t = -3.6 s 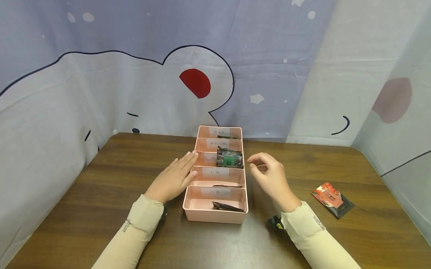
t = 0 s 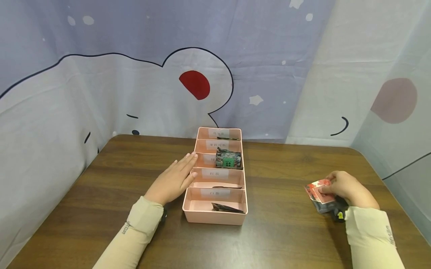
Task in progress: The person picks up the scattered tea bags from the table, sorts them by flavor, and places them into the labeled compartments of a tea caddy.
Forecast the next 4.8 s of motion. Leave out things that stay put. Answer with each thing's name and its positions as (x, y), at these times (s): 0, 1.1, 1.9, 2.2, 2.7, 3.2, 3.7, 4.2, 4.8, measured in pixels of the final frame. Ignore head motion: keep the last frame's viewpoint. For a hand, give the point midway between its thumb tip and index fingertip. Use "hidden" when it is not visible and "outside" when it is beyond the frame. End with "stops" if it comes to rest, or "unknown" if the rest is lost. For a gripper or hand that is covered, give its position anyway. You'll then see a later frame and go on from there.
red and black tea bag packet: (323, 196) (308, 180) (287, 168) (280, 166) (271, 163) (262, 161) (249, 165) (234, 170) (229, 183)
right hand: (320, 185) (312, 171) (295, 163) (287, 161) (281, 159) (274, 160) (263, 166) (246, 169) (240, 180)

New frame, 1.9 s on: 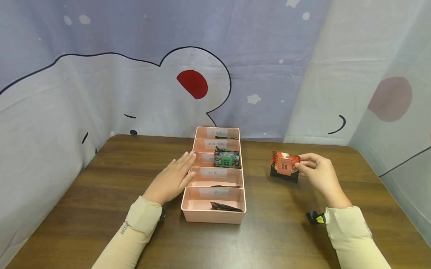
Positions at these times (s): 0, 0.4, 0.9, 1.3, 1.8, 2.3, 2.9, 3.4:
red and black tea bag packet: (285, 167) (278, 164) (269, 161) (260, 159) (247, 164) (232, 169) (228, 182) (226, 185)
right hand: (292, 161) (285, 159) (279, 158) (272, 159) (261, 164) (244, 168) (239, 179) (237, 182)

